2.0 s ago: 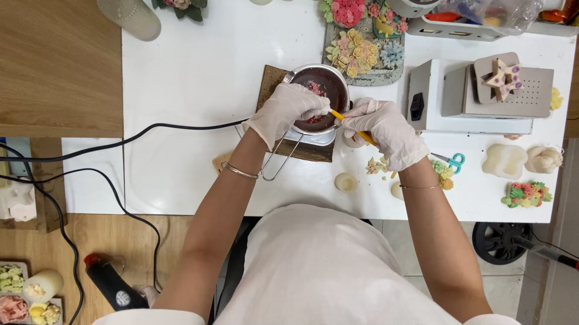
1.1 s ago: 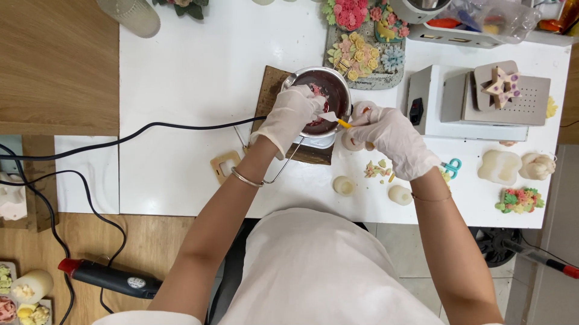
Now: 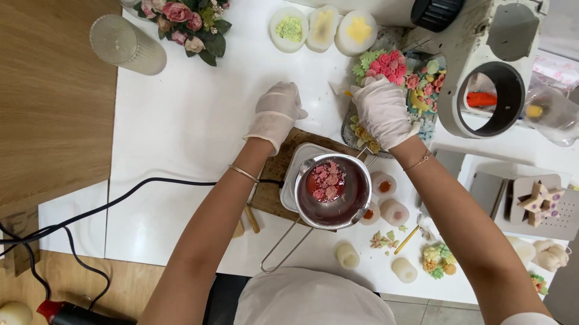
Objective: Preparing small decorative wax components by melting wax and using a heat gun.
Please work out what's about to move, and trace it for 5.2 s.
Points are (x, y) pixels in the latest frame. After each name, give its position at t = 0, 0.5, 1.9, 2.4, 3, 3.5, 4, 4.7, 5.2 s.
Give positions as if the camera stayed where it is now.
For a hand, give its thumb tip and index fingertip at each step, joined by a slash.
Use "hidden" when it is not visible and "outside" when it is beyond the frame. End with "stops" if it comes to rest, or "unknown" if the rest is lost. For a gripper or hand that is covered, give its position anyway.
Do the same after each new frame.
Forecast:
yellow-handled palette knife: (349, 94) (331, 104) (368, 223) (415, 258) (402, 247) (412, 252) (429, 254) (431, 247) (401, 207)
small round mold with red wax: (369, 214) (369, 214) (369, 214) (369, 214) (369, 214) (373, 219) (375, 213) (383, 228) (368, 209)
small round mold with pink center: (394, 212) (394, 212) (394, 212) (394, 212) (394, 212) (394, 212) (394, 212) (394, 212) (407, 229)
left hand: (302, 113)/(294, 104) (317, 106)/(301, 97) (301, 242)/(311, 231) (310, 253)/(304, 220) (350, 287)/(344, 257) (371, 235)/(377, 214) (381, 224)/(382, 218) (375, 256)/(369, 232) (369, 222)/(362, 200)
right hand: (356, 89)/(373, 94) (354, 97)/(357, 98) (378, 236)/(374, 222) (410, 268)/(416, 253) (390, 254)/(402, 241) (404, 254)/(408, 248) (424, 258)/(424, 250) (418, 251)/(429, 233) (384, 222)/(403, 198)

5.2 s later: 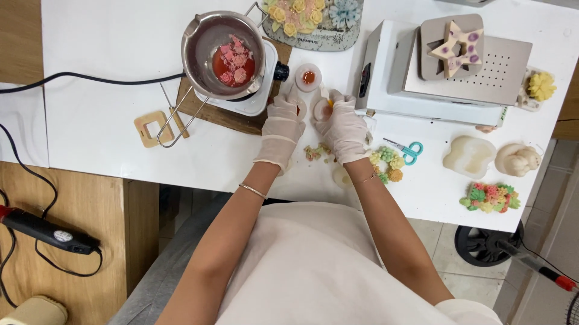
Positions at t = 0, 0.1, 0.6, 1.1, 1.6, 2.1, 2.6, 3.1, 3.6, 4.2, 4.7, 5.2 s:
yellow-handled palette knife: (329, 102) (329, 101) (336, 107) (310, 102) (298, 85) (290, 86) (291, 85) (295, 90) (308, 98) (291, 91) (294, 101) (301, 97)
small round mold with red wax: (298, 109) (297, 108) (300, 119) (306, 133) stops
left hand: (302, 126)/(289, 98) (303, 122)/(287, 97) (307, 130)/(294, 103) (306, 142)/(298, 124) (289, 143)/(276, 115) (288, 138)/(283, 112) (290, 129)/(289, 106) (292, 124)/(277, 107) (279, 128)/(278, 110) (269, 130)/(272, 103) (270, 125)/(268, 105) (279, 106)/(276, 111)
right hand: (313, 120)/(331, 92) (313, 117)/(331, 93) (317, 121)/(340, 102) (322, 116)/(319, 107) (308, 102)/(308, 101) (314, 91)/(310, 89) (311, 88)/(306, 85) (314, 89)/(306, 88) (324, 103)/(323, 101) (310, 90)/(306, 90) (309, 101)/(301, 98) (315, 108)/(315, 106)

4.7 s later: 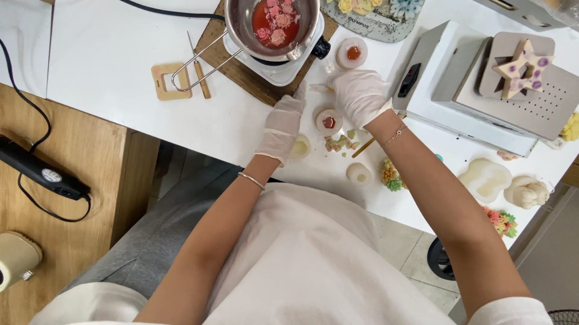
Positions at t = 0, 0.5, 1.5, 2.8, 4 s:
yellow-handled palette knife: (327, 88) (337, 86) (342, 82) (355, 87) (316, 100)
left hand: (294, 108)/(297, 87) (308, 90)/(303, 95) (318, 69)/(317, 84) (287, 128)/(287, 117) (302, 113)/(286, 119)
right hand: (343, 92)/(336, 88) (348, 101)/(348, 99) (350, 94)/(350, 82) (358, 95)/(358, 85) (335, 105)/(320, 94)

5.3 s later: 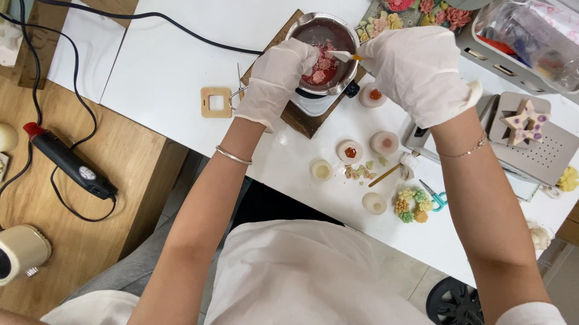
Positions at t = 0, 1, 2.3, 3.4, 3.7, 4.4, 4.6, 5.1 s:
yellow-handled palette knife: (355, 57) outside (358, 7) outside (345, 39) (338, 84) (345, 90) (363, 102)
left hand: (314, 56)/(308, 57) outside outside outside (315, 20)/(316, 17) (273, 86)/(260, 47) (277, 102)/(264, 86) (281, 109)/(267, 105)
right hand: (377, 65)/(367, 51) outside outside/(350, 4) outside (348, 52)/(353, 46) (344, 102)/(343, 88) (353, 102)/(355, 95) (352, 120)/(365, 97)

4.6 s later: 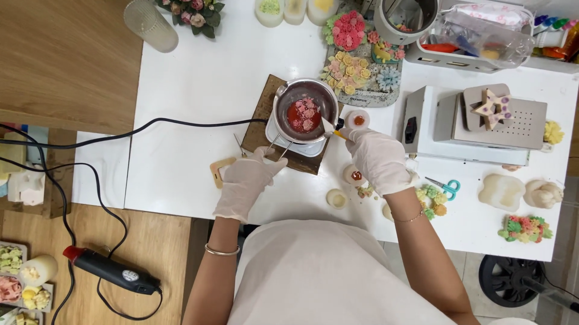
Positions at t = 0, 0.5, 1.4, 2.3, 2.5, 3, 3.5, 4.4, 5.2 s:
yellow-handled palette knife: (337, 134) (361, 146) (361, 124) (362, 126) (376, 128) (345, 149) (339, 133) (468, 207) hidden
left hand: (285, 162)/(268, 151) (290, 167)/(275, 165) (279, 182)/(263, 162) (282, 183)/(268, 167) (282, 182)/(269, 167) (316, 109)/(314, 114) (312, 108)/(317, 101) (324, 151)/(310, 109) (377, 196)/(294, 136)
right hand: (348, 142)/(348, 135) (354, 159)/(358, 137) (339, 130)/(340, 117) (341, 134)/(342, 121) (352, 131)/(356, 121) (327, 146)/(322, 135) (325, 133)/(325, 123) (451, 212)/(451, 206) (474, 201)/(473, 198)

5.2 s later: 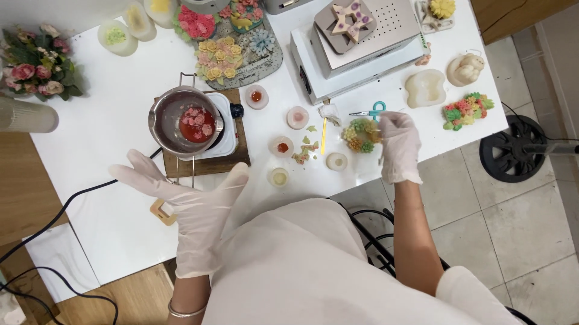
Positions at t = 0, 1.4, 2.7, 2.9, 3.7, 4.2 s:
thin gold spoon: (324, 135) (324, 135) (335, 103) (337, 99) (333, 103) (332, 127)
left hand: (247, 174)/(122, 166) (179, 199)/(135, 193) (222, 214)/(218, 220) (225, 220)/(221, 227) (222, 225)/(216, 232) (228, 221)/(219, 226)
right hand: (380, 118)/(381, 116) (330, 144)/(333, 139) (321, 132)/(328, 135) (333, 132)/(335, 135) (341, 134)/(340, 136) (325, 135)/(326, 140)

